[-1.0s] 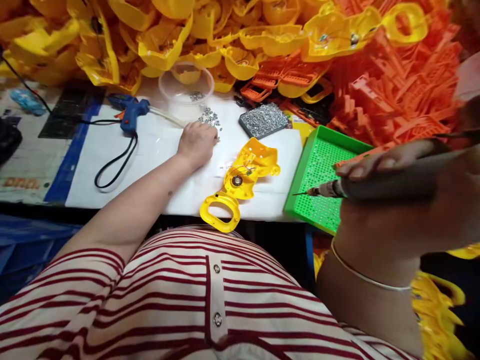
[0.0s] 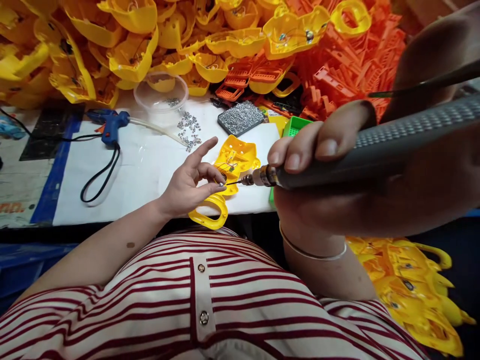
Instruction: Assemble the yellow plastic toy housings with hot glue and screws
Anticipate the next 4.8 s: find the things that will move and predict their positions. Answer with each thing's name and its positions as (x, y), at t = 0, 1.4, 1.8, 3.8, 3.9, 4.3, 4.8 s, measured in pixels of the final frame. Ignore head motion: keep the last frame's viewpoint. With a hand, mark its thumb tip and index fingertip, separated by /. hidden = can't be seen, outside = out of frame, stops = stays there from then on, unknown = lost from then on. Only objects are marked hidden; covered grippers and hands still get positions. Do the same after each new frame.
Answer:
gray electric screwdriver: (375, 148) (349, 133) (338, 125) hidden (340, 159) (353, 153) (371, 148)
left hand: (227, 184)/(218, 134) (226, 202)/(220, 178) (226, 202)/(221, 178) (191, 145)/(193, 147) (188, 143)/(192, 144) (189, 142)/(193, 136) (191, 145)/(193, 137)

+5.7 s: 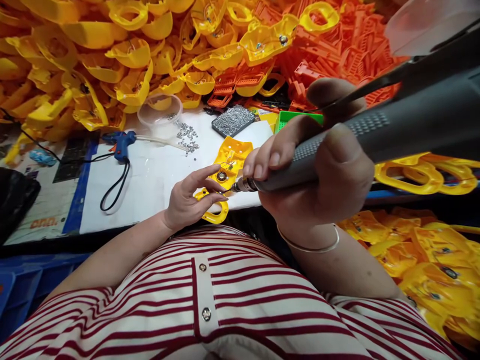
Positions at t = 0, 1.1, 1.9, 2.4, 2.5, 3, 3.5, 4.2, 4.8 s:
yellow plastic toy housing with loop handle: (223, 175) (235, 182) (234, 185) (233, 184) (234, 179) (227, 172) (227, 172) (225, 184) (225, 180)
gray electric screwdriver: hidden (322, 116) (306, 116) (303, 107) (302, 119) (355, 160) (418, 177) (435, 172) (398, 122)
left hand: (225, 196)/(222, 166) (233, 209)/(233, 182) (234, 210)/(236, 183) (235, 208)/(236, 184) (235, 205)/(233, 179) (217, 186)/(213, 165) (226, 172)/(217, 145) (217, 171)/(224, 174) (227, 158)/(229, 160)

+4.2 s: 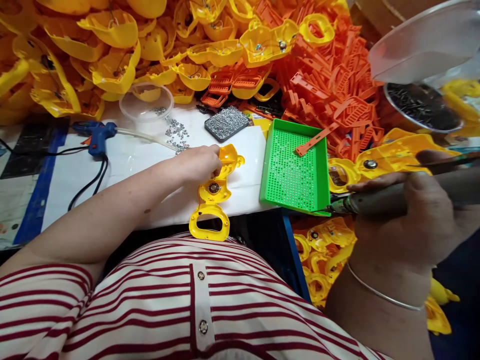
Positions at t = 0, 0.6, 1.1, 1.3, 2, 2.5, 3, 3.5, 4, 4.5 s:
yellow plastic toy housing with loop handle: (215, 188) (215, 183) (221, 183) (219, 178) (221, 190) (221, 190) (222, 190) stops
gray electric screwdriver: (413, 196) (394, 149) (392, 146) (396, 145) (393, 117) (379, 114) (379, 128) (341, 105) (334, 108) (332, 108)
left hand: (208, 174)/(215, 177) (218, 160)/(220, 163) (222, 157)/(221, 158) (216, 153)/(217, 154) (228, 162)/(228, 165) (229, 162)/(228, 165) (227, 161)/(227, 164) (227, 159)/(229, 162) stops
right hand: (405, 175)/(407, 199) (366, 136)/(373, 123) (356, 136)/(329, 151) (360, 139)/(342, 148) (325, 118)/(318, 103) (307, 119)/(306, 105) outside/(377, 75) (306, 97)/(273, 93) (304, 108)/(271, 105) (304, 112)/(278, 103)

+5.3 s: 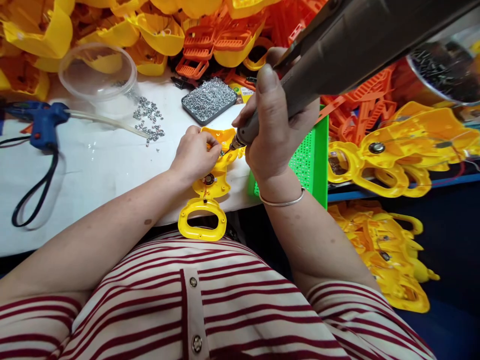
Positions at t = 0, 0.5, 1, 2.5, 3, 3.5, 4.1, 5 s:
gray electric screwdriver: (337, 58) (328, 54) (336, 46) (365, 49) (462, 201) (463, 121) stops
left hand: (215, 146)/(216, 149) (216, 146)/(217, 148) (217, 147)/(217, 149) (225, 160)/(225, 154) (217, 189)/(206, 149) (208, 208)/(196, 159) (201, 188)/(197, 164) (205, 175)/(208, 180)
right hand: (264, 70)/(236, 87) (257, 70)/(240, 75) (258, 78)/(235, 77) (262, 87)/(244, 79) (335, 191)/(310, 161) (243, 204)/(243, 195) (220, 176)/(226, 180) (214, 191)/(211, 196)

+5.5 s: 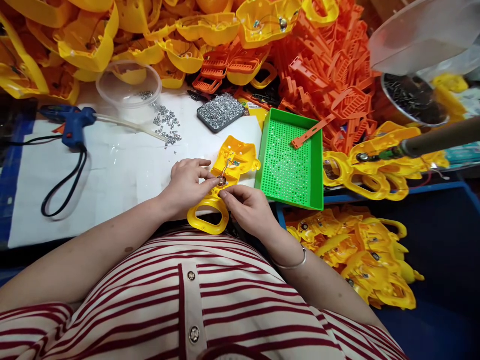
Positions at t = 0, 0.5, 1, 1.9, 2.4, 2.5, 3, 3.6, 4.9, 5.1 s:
left hand: (217, 179)/(219, 181) (217, 177)/(220, 180) (218, 185)/(223, 179) (215, 184)/(216, 185) (222, 174)/(224, 177) (223, 174)/(225, 177) (218, 188)/(221, 185) (220, 191)/(219, 192) (224, 206)/(213, 165) (224, 206)/(214, 166)
right hand: (220, 192)/(218, 202) (218, 192)/(217, 198) (224, 177)/(218, 175) (258, 144)/(252, 144) (209, 191)/(212, 194) (209, 189)/(215, 193) (221, 182)/(225, 186) (216, 187)/(224, 191) (221, 195)/(218, 194) (223, 195)/(219, 190)

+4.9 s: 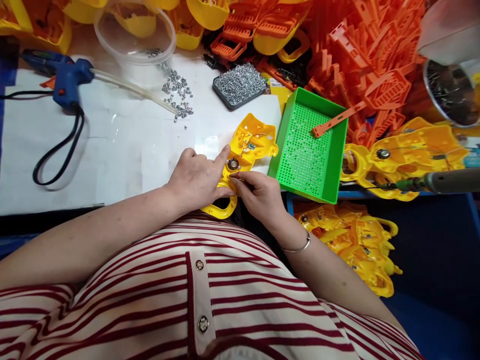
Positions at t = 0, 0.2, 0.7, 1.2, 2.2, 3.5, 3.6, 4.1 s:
left hand: (233, 192)/(225, 147) (232, 191)/(225, 147) (232, 189)/(223, 147) (230, 190)/(221, 146) (217, 188)/(220, 147) stops
right hand: (231, 179)/(227, 178) (233, 180)/(228, 175) (231, 179)/(225, 175) (233, 188)/(222, 177) (221, 193)/(224, 177) (222, 195)/(223, 179) (220, 194)/(221, 178) (218, 194)/(219, 175)

